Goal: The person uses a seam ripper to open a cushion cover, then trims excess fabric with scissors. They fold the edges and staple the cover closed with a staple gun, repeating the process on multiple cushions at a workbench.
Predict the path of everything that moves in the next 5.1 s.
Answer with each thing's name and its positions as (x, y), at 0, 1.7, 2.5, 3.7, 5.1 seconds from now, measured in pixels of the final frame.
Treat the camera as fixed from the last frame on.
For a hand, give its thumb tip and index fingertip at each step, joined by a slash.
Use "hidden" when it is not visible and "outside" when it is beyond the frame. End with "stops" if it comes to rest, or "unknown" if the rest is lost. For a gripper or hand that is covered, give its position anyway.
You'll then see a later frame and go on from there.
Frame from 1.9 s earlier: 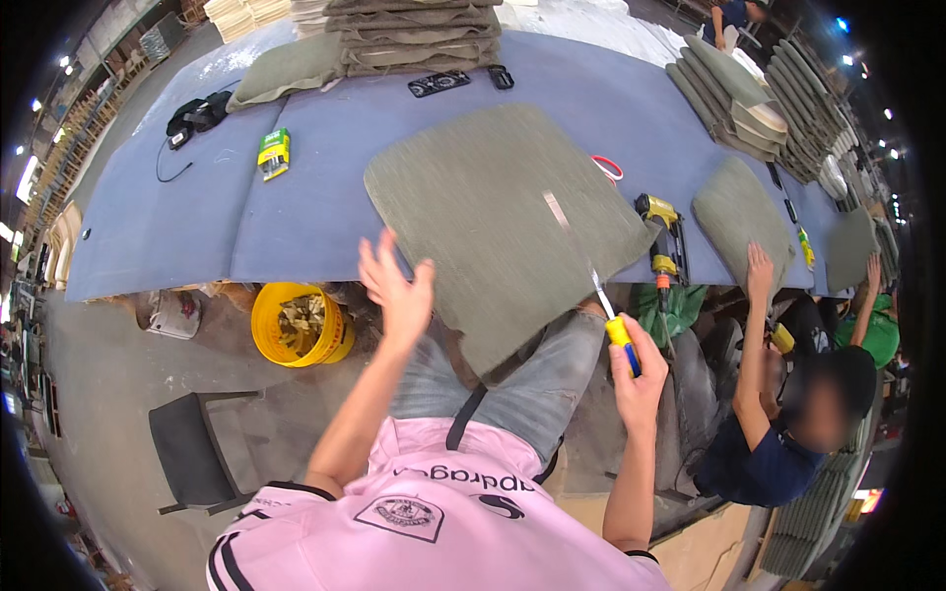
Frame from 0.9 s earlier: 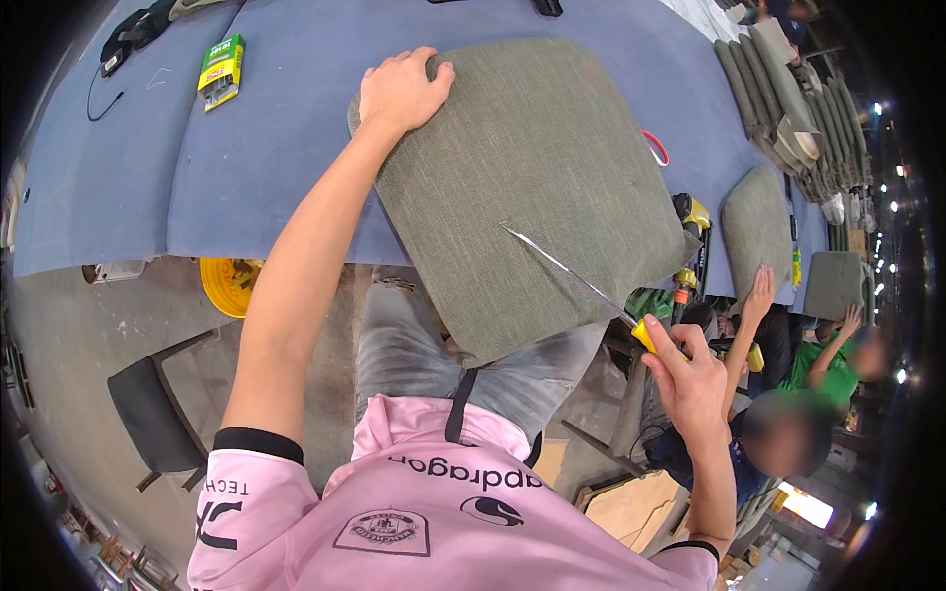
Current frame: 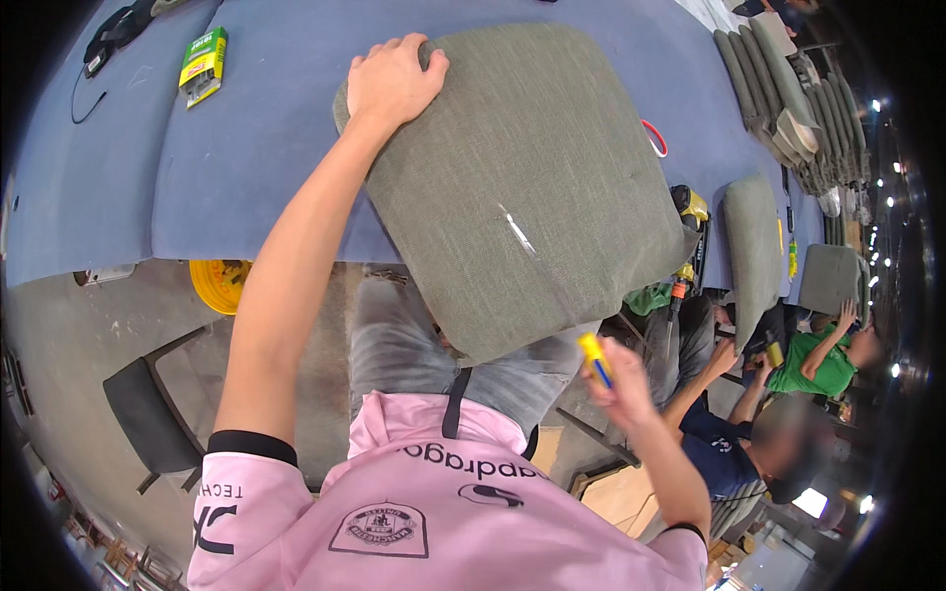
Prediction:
olive green fabric-covered cushion: (510, 185) (512, 186) (516, 178) (475, 171) (504, 190)
long screwdriver with yellow and blue handle: (569, 315) (561, 325) (537, 304) (595, 330) (661, 266)
left hand: (434, 55)/(414, 40) (431, 61)/(413, 44) (428, 50)/(398, 43) (437, 26)/(415, 10) (477, 47)/(447, 28)
right hand: (606, 343)/(587, 338) (597, 352)/(566, 355) (552, 335)/(537, 359) (579, 346)/(563, 336) (667, 309)/(655, 295)

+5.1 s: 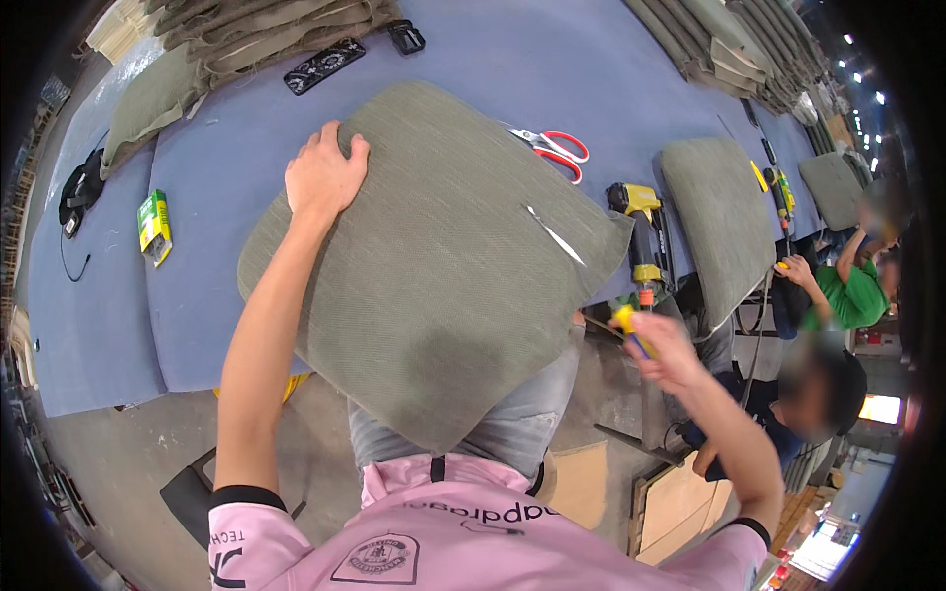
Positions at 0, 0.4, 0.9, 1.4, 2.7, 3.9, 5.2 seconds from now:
olive green fabric-covered cushion: (436, 259) (435, 262) (433, 263) (432, 260) (426, 259) (400, 294) (398, 293)
long screwdriver with yellow and blue handle: (603, 290) (607, 278) (617, 258) (604, 273) (556, 371) (598, 162) (598, 162)
left hand: (357, 138)/(332, 126) (354, 135)/(331, 125) (356, 135)/(332, 126) (356, 134)/(331, 124) (346, 139)/(325, 123) (280, 495)/(222, 427) (316, 394)/(277, 356)
right hand: (626, 330)/(612, 318) (628, 318)/(639, 291) (654, 299)/(659, 268) (628, 307)/(633, 306) (574, 376)/(554, 381) (530, 347)/(536, 327) (558, 363)/(563, 343)

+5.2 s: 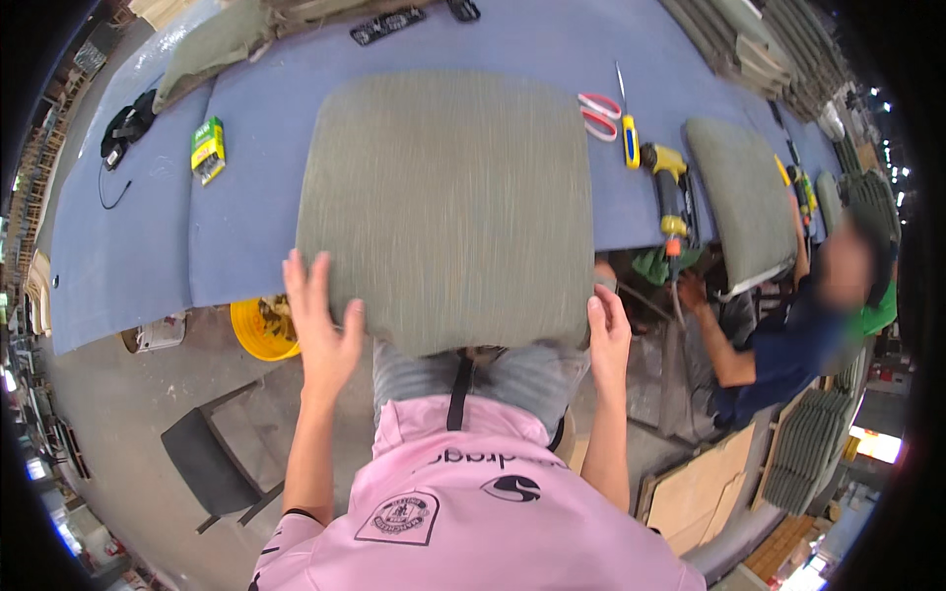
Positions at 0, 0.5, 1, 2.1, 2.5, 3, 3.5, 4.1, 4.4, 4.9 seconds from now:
olive green fabric-covered cushion: (448, 210) (462, 211) (460, 212) (446, 73) (492, 26) (487, 41) (462, 56) (557, 53) (433, 61) (341, 31)
yellow and black pneumatic staple gun: (670, 188) (670, 188) (670, 188) (670, 188) (670, 188) (674, 189) (733, 165) (523, 117) (581, 131) (683, 201)
left hand: (353, 300)/(322, 254) (329, 319)/(341, 320) (336, 329)/(345, 351) outside outside outside outside (430, 26)/outside outside outside
right hand: (590, 302)/(595, 288) (612, 290)/(608, 293) (605, 300)/(588, 290) (486, 29)/(468, 81) outside/(408, 25) (648, 181)/(682, 163) (711, 154)/(721, 129) (463, 186)/(486, 110) (549, 175)/(575, 110) (646, 152)/(654, 145)

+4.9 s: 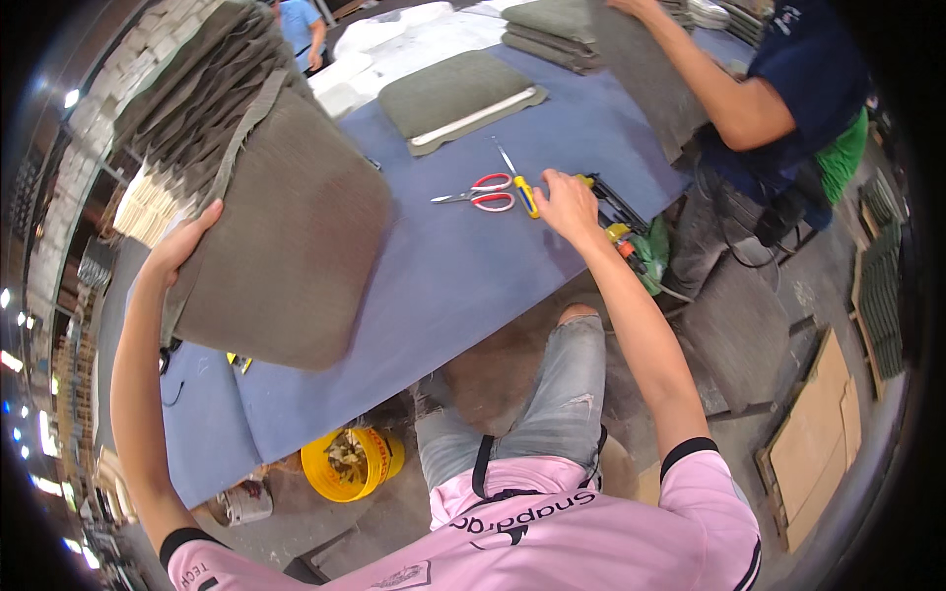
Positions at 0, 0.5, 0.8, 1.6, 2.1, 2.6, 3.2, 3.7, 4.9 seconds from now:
olive green fabric-covered cushion: (284, 236) (269, 313) (359, 296) (378, 294) (375, 294) (376, 294) (377, 293) (377, 297) (362, 305)
scissors with red and white handles: (479, 194) (477, 201) (518, 209) (480, 428) (466, 404) (471, 407) (472, 394) (492, 414) (516, 319)
left hand: (222, 206)/(219, 228) (194, 339)/(213, 335) (447, 390)/(454, 377) (458, 364)/(451, 372) (454, 366)/(448, 373) (459, 371)/(450, 380) (459, 377)/(452, 382) (452, 445)/(441, 445) (465, 331)/(467, 331)
right hand: (541, 192)/(546, 180) (486, 201)/(493, 189) (524, 220)/(522, 226) (487, 410)/(455, 452) (468, 389)/(435, 416) (460, 407)/(454, 432) (468, 391)/(458, 418) (482, 424)/(498, 438) (523, 327)/(553, 319)

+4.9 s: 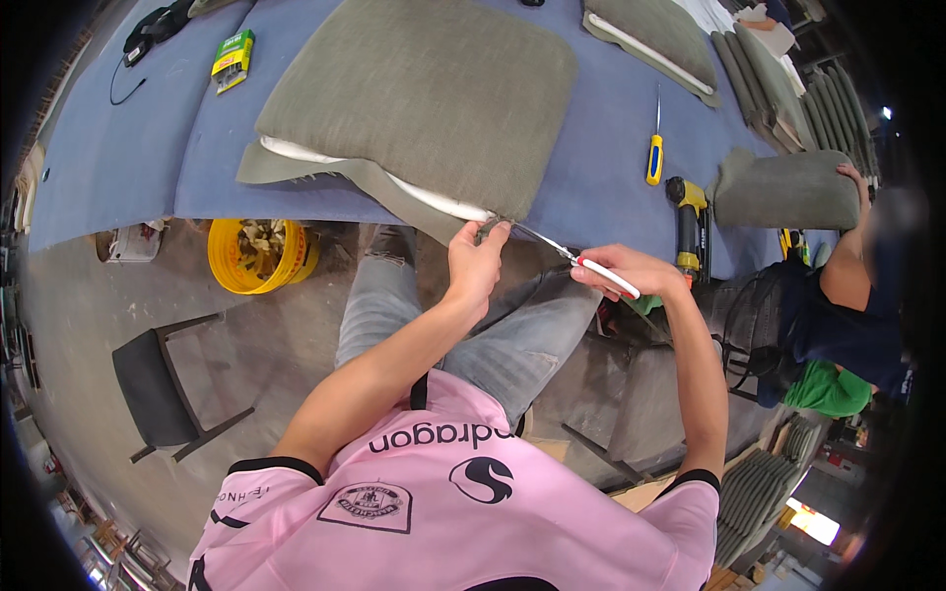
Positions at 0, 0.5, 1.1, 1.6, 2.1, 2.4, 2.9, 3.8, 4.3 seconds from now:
scissors with red and white handles: (581, 263) (574, 253) (566, 259) (576, 263) (578, 254) (571, 250) (566, 258) (564, 252) (591, 297)
left hand: (506, 222)/(501, 221) (508, 232)/(498, 232) (501, 230)/(494, 232) (500, 227)/(494, 230) (502, 227)/(491, 233) (505, 233)/(499, 236) (504, 234)/(502, 237) (503, 224)/(499, 221) (402, 294)/(400, 291)
right hand: (569, 271)/(594, 285) (566, 269)/(585, 266) (558, 275)/(578, 271) (569, 275)/(595, 286) (571, 267)/(597, 281) (564, 265)/(587, 266) (563, 270)/(578, 266) (561, 270)/(573, 272) (583, 316)/(600, 305)

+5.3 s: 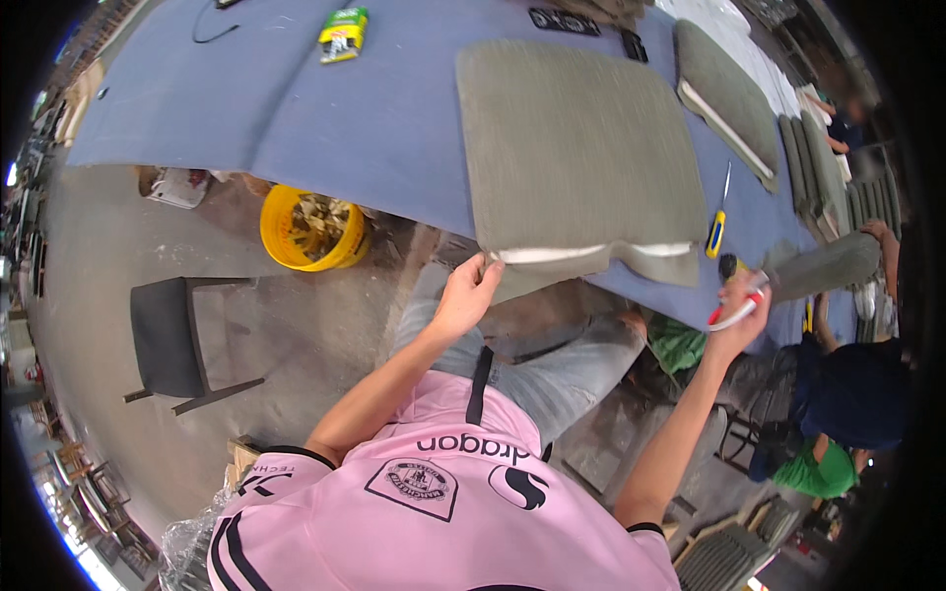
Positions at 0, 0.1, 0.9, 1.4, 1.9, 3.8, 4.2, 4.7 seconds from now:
scissors with red and white handles: (739, 303) (683, 308) (571, 275) (570, 272) (581, 301) (531, 330) (542, 357) (524, 360)
left hand: (502, 264)/(499, 269) (509, 271)/(505, 272) (507, 265)/(500, 267) (507, 266)/(495, 273) (482, 270)/(491, 255) (475, 270)/(473, 262) (474, 313)/(477, 309) (416, 271)/(419, 249)
right hand: (737, 273)/(736, 276) (654, 290)/(674, 292) (552, 296)/(591, 280) (570, 283)/(592, 269) (564, 315)/(586, 327) (513, 341)/(536, 358) (523, 368)/(532, 385) (509, 364)/(516, 385)

